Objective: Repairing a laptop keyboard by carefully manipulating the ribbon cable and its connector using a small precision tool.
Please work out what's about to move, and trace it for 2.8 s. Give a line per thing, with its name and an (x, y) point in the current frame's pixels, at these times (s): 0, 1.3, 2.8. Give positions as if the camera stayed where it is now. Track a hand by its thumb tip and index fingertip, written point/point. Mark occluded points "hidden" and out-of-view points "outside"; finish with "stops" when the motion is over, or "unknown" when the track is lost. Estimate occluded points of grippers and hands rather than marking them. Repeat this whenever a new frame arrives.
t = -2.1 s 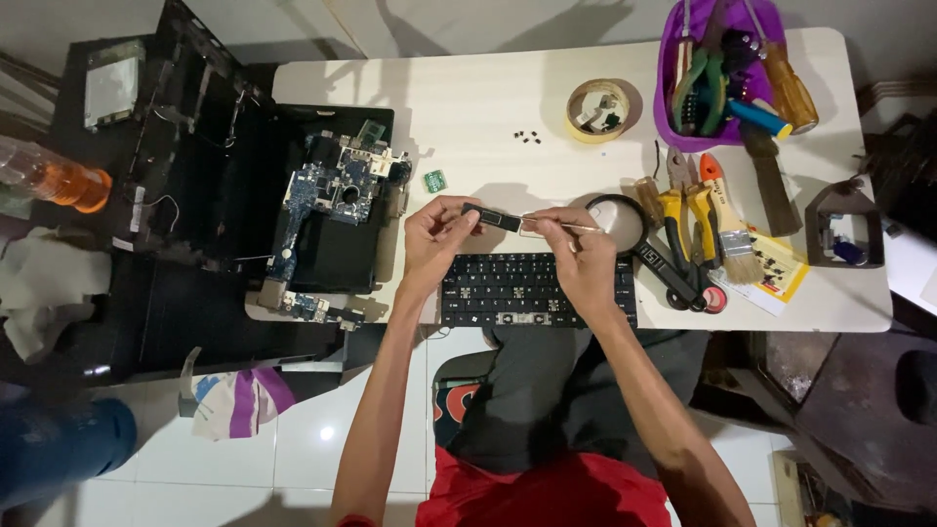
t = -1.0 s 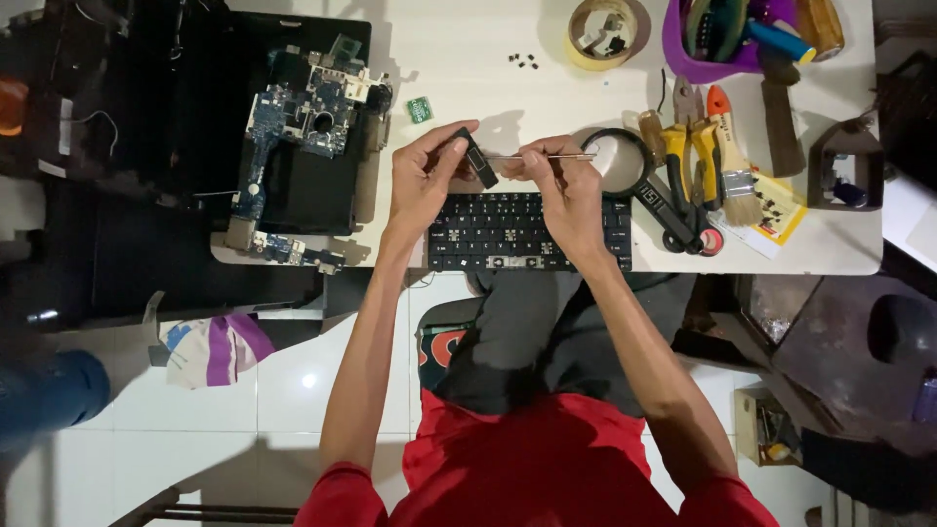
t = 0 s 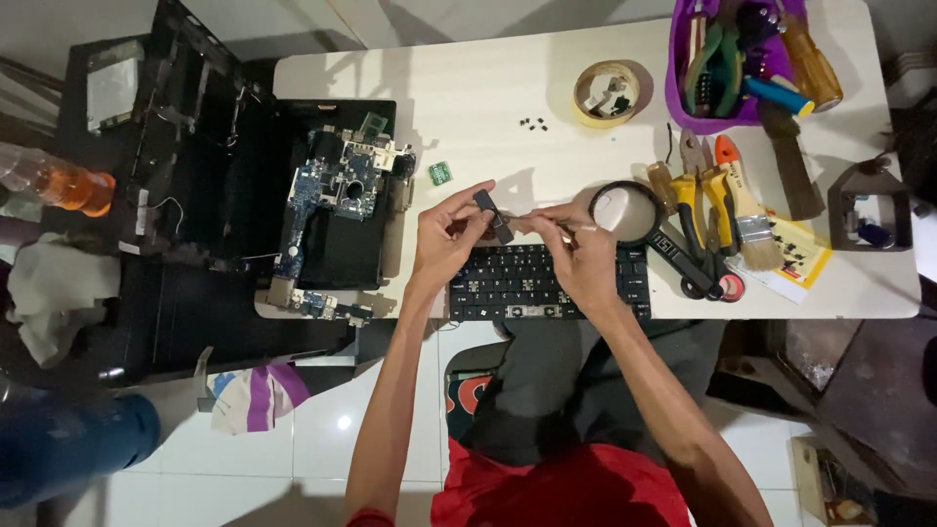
thin metal tweezers: (553, 222) (555, 215) (581, 221)
right hand: (541, 223)/(536, 215) (548, 210)/(537, 212) (575, 210)/(558, 213)

